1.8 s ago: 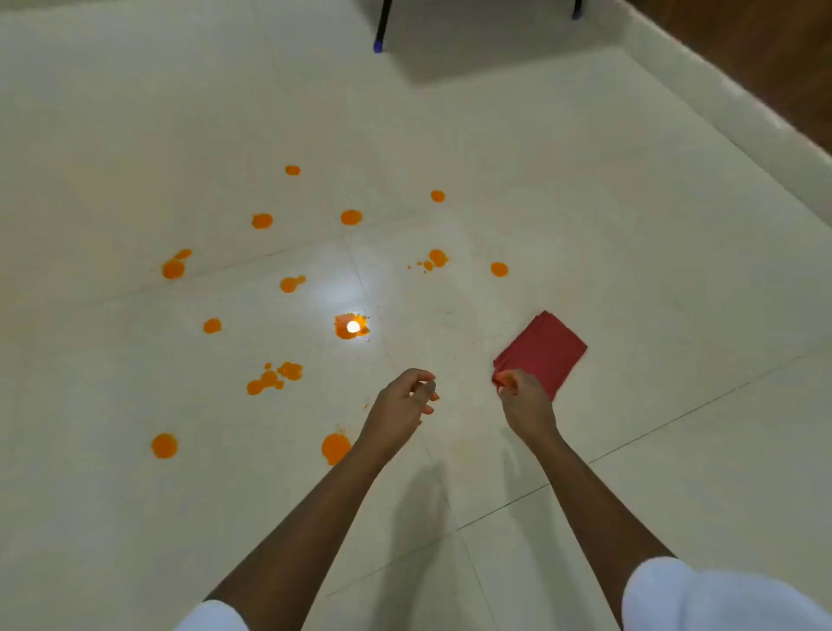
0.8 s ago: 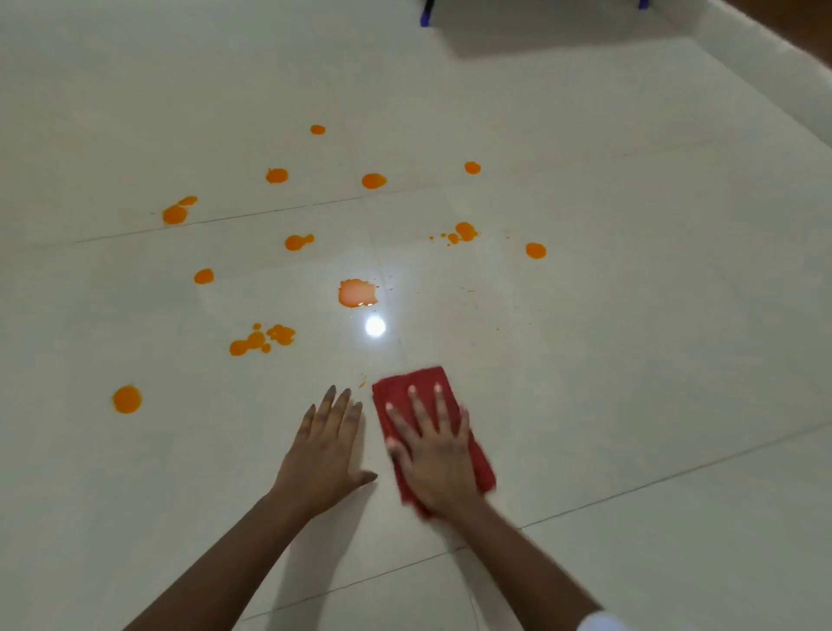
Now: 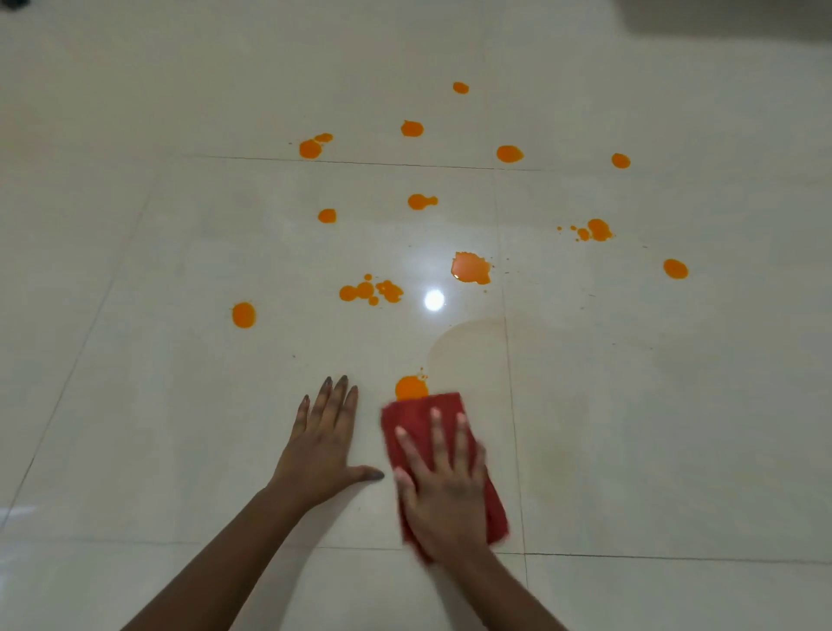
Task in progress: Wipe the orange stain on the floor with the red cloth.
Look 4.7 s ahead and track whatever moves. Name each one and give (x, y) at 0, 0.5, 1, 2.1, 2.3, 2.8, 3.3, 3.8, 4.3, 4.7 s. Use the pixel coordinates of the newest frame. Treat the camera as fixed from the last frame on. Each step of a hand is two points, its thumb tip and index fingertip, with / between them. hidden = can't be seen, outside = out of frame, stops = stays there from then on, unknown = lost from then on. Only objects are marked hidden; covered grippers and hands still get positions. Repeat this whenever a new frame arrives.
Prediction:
red cloth: (442, 474) (388, 427) (345, 426) (244, 487) (338, 411) (392, 435) (417, 539) (542, 615) outside outside
left hand: (387, 465)/(348, 395) (332, 495)/(296, 412) (256, 549)/(202, 469) (226, 562)/(166, 493) (244, 535)/(188, 457) (303, 495)/(258, 411) (320, 523)/(294, 438) (378, 558)/(363, 457) (479, 561)/(474, 463) (527, 562)/(523, 471)
right hand: (400, 471)/(403, 426) (355, 436)/(349, 398) (312, 435)/(313, 396) (204, 516)/(195, 471) (302, 413)/(314, 375) (351, 435)/(363, 403) (378, 540)/(380, 489) (498, 599)/(506, 542) (604, 622)/(622, 571) outside

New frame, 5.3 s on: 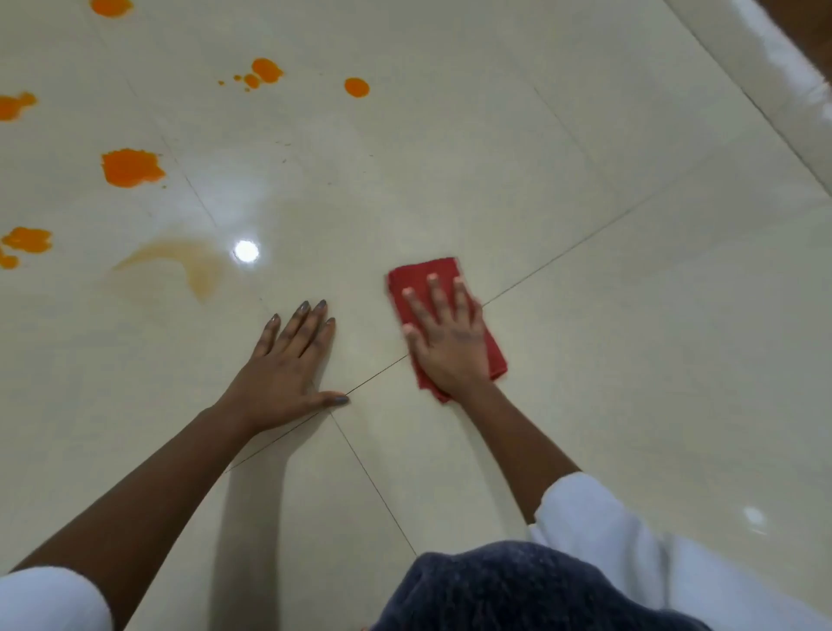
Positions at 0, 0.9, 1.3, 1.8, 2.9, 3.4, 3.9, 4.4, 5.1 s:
red cloth: (445, 327) (241, 265) (235, 271) (215, 280) outside outside outside outside outside
left hand: (351, 392)/(330, 316) (152, 396)/(94, 341) (159, 395)/(63, 352) (143, 428)/(60, 375) outside outside outside outside outside
right hand: (414, 325)/(415, 290) (195, 272)/(180, 240) (187, 276)/(174, 247) (165, 288)/(150, 258) outside outside outside outside outside

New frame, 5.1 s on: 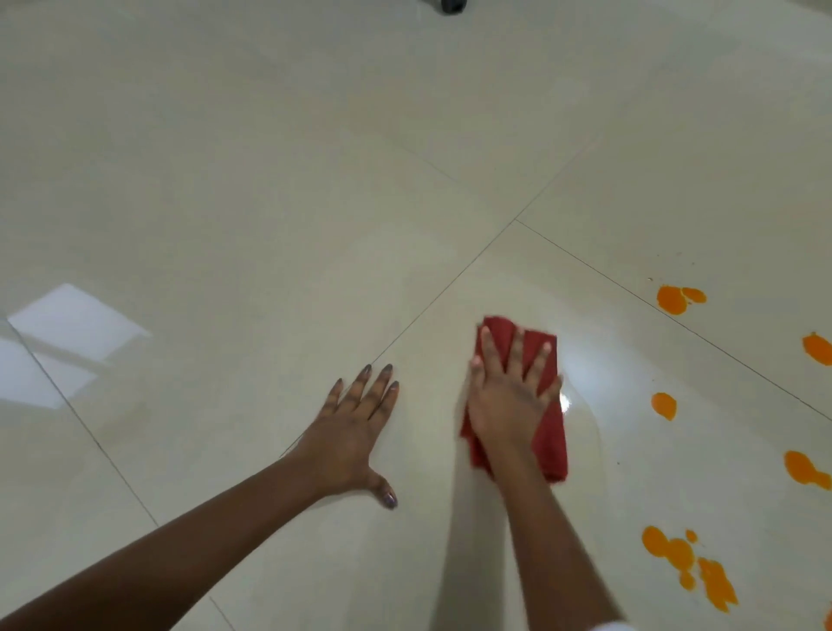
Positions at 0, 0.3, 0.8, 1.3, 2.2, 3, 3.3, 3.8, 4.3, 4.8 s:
red cloth: (517, 399) (475, 338) (521, 395) (540, 588) outside (604, 624) (632, 508) outside outside outside
left hand: (404, 496)/(391, 373) (402, 497)/(396, 374) (402, 495)/(394, 372) (481, 578)/(480, 429) (558, 599)/(565, 450) (537, 591)/(539, 438) (509, 582)/(515, 435) outside/(625, 522) outside/(669, 536) outside/(774, 556)
right hand: (477, 357)/(486, 326) (432, 312)/(433, 283) (488, 354)/(502, 322) (484, 544)/(496, 490) (649, 611)/(657, 556) (548, 582)/(542, 527) (587, 463)/(593, 422) (702, 617)/(713, 568) outside outside

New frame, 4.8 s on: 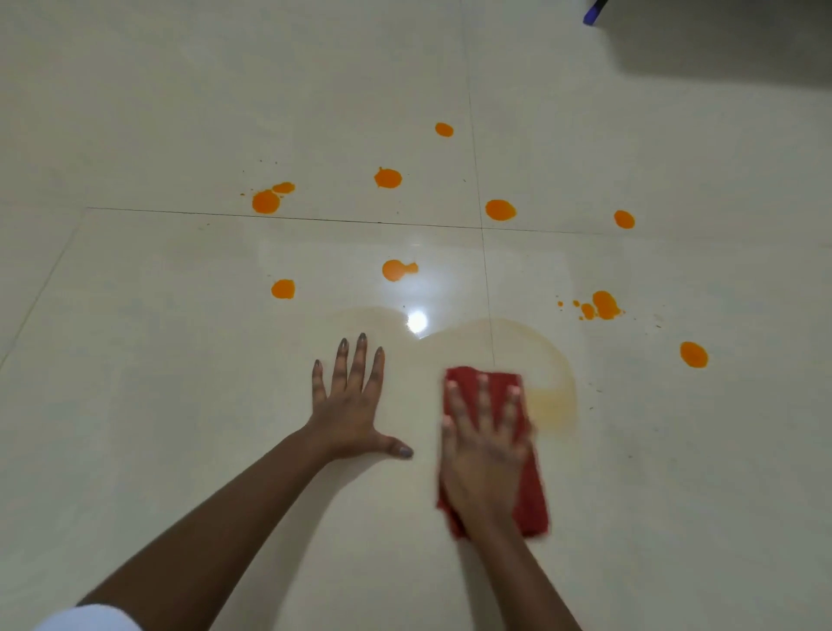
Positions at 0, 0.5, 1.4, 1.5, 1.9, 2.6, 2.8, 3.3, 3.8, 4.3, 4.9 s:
red cloth: (493, 451) (567, 420) (636, 503) (600, 470) (669, 485) (785, 454) (714, 415) (821, 454) outside outside (668, 529)
left hand: (416, 457)/(379, 345) (411, 450)/(376, 344) (542, 465)/(479, 354) (543, 464)/(479, 354) (646, 482)/(592, 367) (667, 466)/(635, 350) (684, 466)/(634, 350) (759, 515)/(715, 389) (761, 516)/(716, 392) (740, 566)/(696, 437) (642, 521)/(600, 401)
right hand: (445, 423)/(449, 388) (513, 409)/(511, 362) (589, 464)/(600, 424) (544, 442)/(545, 400) (620, 451)/(618, 411) (757, 404)/(777, 384) (671, 378)/(675, 351) (788, 412)/(801, 384) outside (822, 607)/outside (623, 501)/(625, 451)

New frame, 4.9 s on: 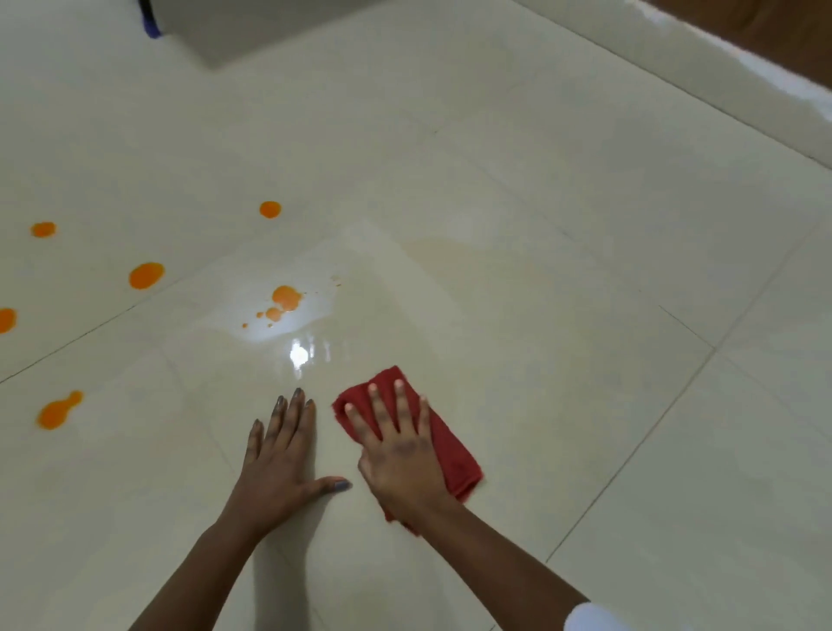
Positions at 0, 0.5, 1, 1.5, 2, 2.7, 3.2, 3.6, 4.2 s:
red cloth: (408, 448) (341, 418) (329, 415) (331, 316) (300, 353) (331, 290) (356, 273) (424, 285) (365, 226)
left hand: (348, 480)/(301, 392) (290, 480)/(233, 402) (263, 459)/(216, 364) (220, 420)/(176, 338) (230, 417)/(166, 331) (289, 346)/(254, 262) (293, 348)/(260, 264) (330, 313)/(293, 241) (345, 291)/(312, 222)
right hand: (361, 457)/(354, 411) (379, 344)/(376, 317) (296, 430)/(275, 385) (297, 299)/(301, 272) (263, 329)/(275, 297) (293, 285)/(290, 263) (320, 267)/(320, 248) (390, 266)/(401, 249) (335, 220)/(329, 196)

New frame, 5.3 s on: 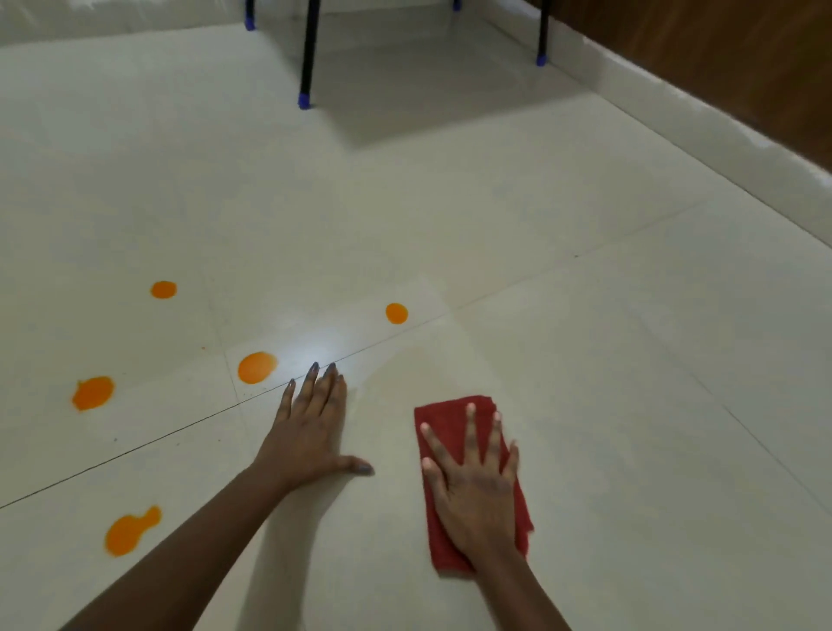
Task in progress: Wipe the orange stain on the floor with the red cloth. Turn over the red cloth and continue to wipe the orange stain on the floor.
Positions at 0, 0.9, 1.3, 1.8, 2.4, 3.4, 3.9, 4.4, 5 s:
red cloth: (472, 484) (429, 335) (425, 386) (353, 425) (290, 527) outside (150, 580) (217, 589) outside
left hand: (380, 466)/(341, 367) (376, 438)/(327, 373) (313, 509)/(270, 435) (256, 562)/(233, 478) (218, 611)/(188, 516) outside/(48, 629) outside outside/(116, 585) (99, 593)/(140, 599)
right hand: (435, 461)/(435, 421) (393, 325)/(393, 298) (385, 373)/(382, 344) (310, 420)/(309, 381) (244, 534)/(228, 494) outside/(94, 630) (81, 608)/(61, 567) (221, 518)/(225, 473) outside/(147, 591)

